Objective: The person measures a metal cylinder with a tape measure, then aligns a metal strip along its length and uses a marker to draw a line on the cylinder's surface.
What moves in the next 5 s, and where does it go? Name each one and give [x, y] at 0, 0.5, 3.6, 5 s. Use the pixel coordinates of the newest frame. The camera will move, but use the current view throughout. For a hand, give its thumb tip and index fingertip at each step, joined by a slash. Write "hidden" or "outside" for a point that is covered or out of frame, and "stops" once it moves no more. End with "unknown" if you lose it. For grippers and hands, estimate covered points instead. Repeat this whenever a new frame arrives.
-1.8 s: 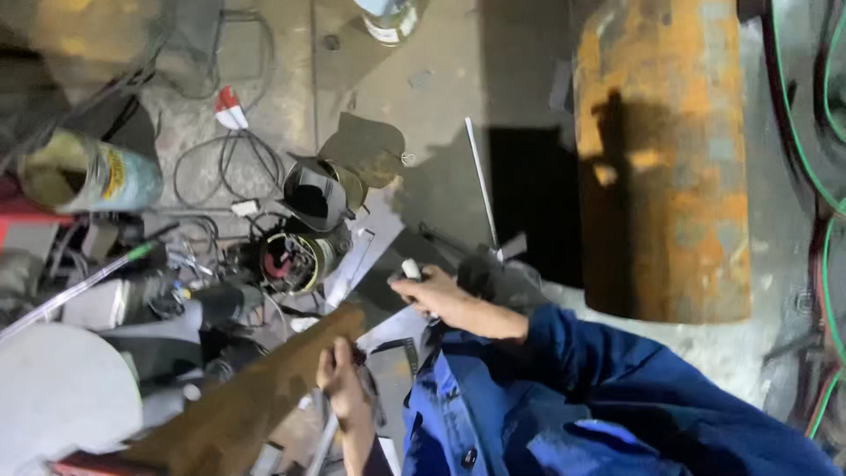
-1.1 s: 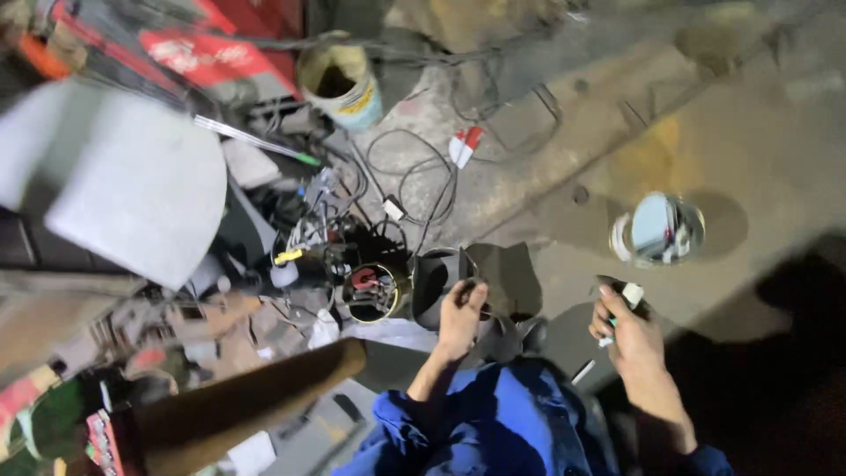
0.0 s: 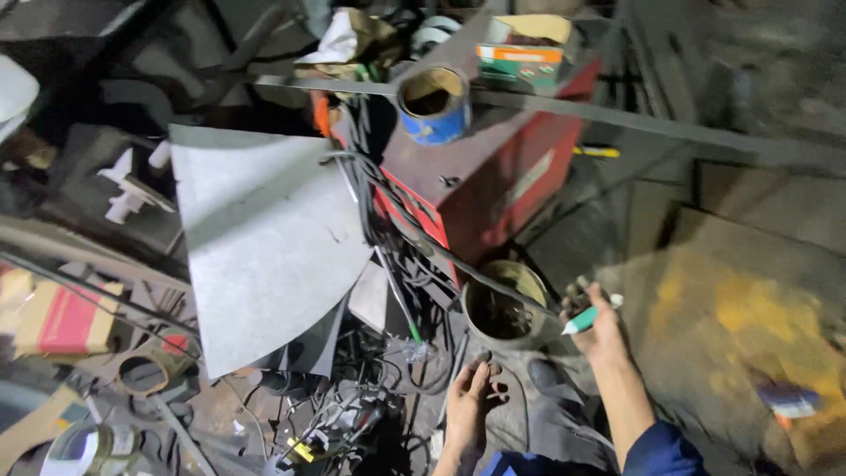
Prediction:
green and white marker: [588, 316] [570, 157] outside outside
long steel ruler strip: [568, 110] [568, 110] outside outside
left hand: [485, 365]/[489, 355] [484, 216]/[488, 216] outside unknown
right hand: [596, 285]/[583, 284] [590, 125]/[576, 129] outside outside

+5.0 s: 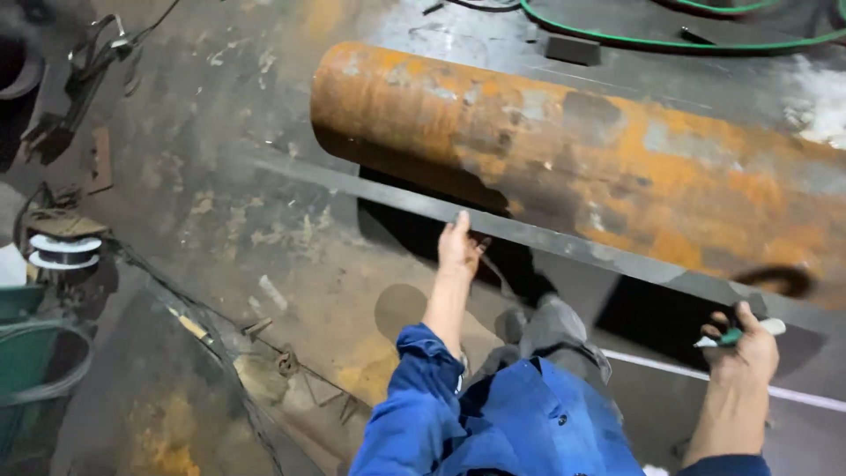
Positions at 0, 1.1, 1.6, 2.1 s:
green and white marker: [738, 335] hidden [670, 205] [682, 204]
long steel ruler strip: [588, 251] [581, 151] [611, 170] [629, 175]
left hand: [463, 215]/[466, 215] [523, 136]/[527, 144] [492, 139]/[494, 148] [501, 143]/[502, 150]

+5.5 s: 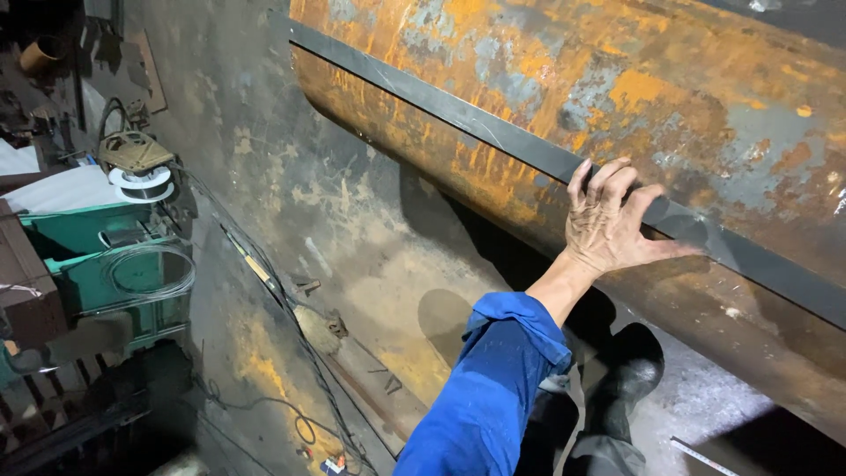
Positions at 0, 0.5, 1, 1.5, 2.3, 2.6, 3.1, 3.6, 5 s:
long steel ruler strip: [767, 268] [781, 275] [811, 298] outside outside outside outside outside [804, 304]
left hand: [694, 253]/[658, 193] [699, 257]/[662, 194] [671, 247]/[631, 178] [648, 224]/[606, 187] [610, 211]/[576, 174] [612, 208]/[577, 175] [632, 220]/[589, 179] [632, 222]/[590, 182] [695, 252]/[659, 195]

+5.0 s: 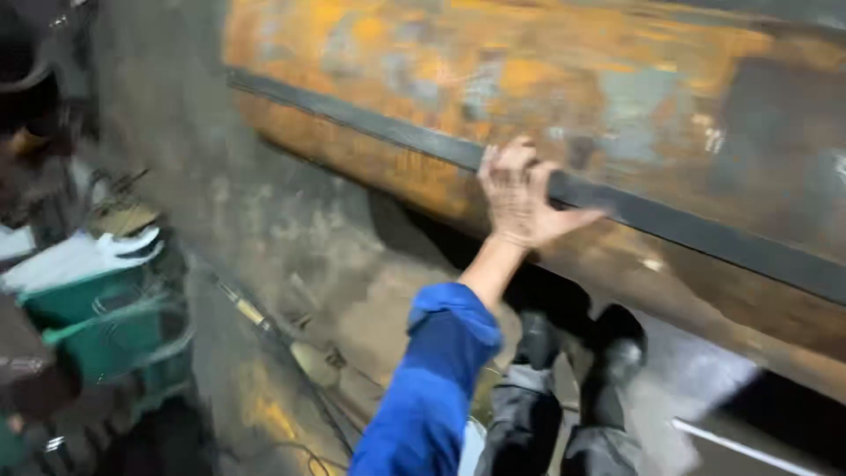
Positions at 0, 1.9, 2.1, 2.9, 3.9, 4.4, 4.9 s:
long steel ruler strip: [707, 237] [697, 218] [710, 225] [756, 228] [795, 250] [687, 223] [701, 218]
left hand: [605, 207]/[553, 158] [601, 208]/[556, 157] [604, 209]/[560, 161] [586, 202]/[553, 161] [577, 200]/[531, 156] [538, 182]/[464, 126] [447, 145]/[374, 120]

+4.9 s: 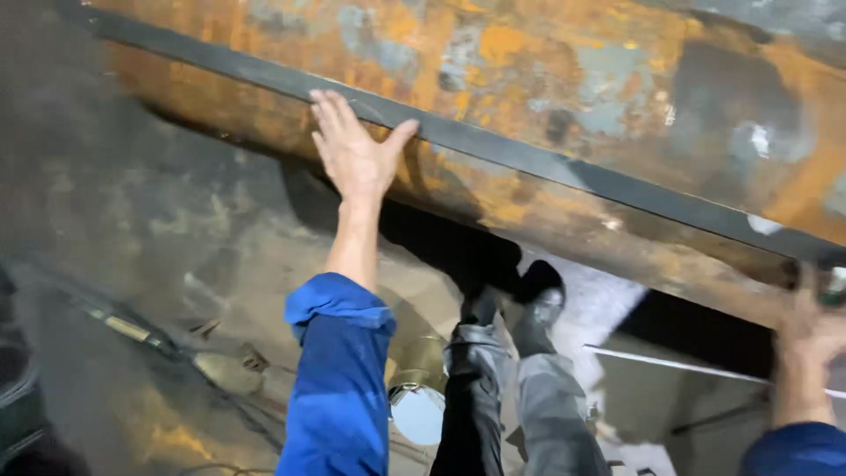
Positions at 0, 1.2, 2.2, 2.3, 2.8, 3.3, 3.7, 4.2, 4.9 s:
green and white marker: hidden [474, 124] outside outside outside outside outside outside [172, 2]
long steel ruler strip: [648, 197] [373, 108] [268, 84] [265, 86] [252, 84] [255, 86] [273, 91] [321, 97] [264, 77]
left hand: [416, 126]/[328, 92] [254, 53]/[162, 24] [260, 58]/[185, 30] [255, 55]/[176, 29] [247, 56]/[170, 30] [250, 58]/[167, 33] [264, 59]/[185, 34] [273, 56]/[273, 87] [231, 68]/[167, 26]

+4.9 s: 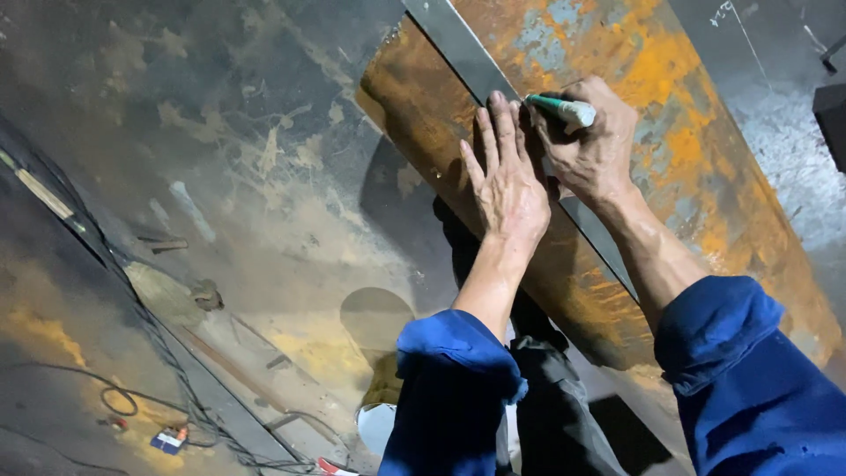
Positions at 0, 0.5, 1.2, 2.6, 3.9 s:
green and white marker: [560, 108] [583, 149] [603, 171] [656, 259] [717, 343]
long steel ruler strip: [601, 241] [593, 242] [590, 231] [736, 375] [772, 417]
left hand: [536, 173]/[511, 101] [524, 159]/[513, 101] [552, 186]/[514, 102] [573, 184]/[509, 99] [545, 178]/[497, 91]
right hand: [533, 109]/[555, 99] [558, 146]/[574, 137] [577, 170]/[592, 160] [633, 247]/[651, 246] [694, 328]/[711, 326]

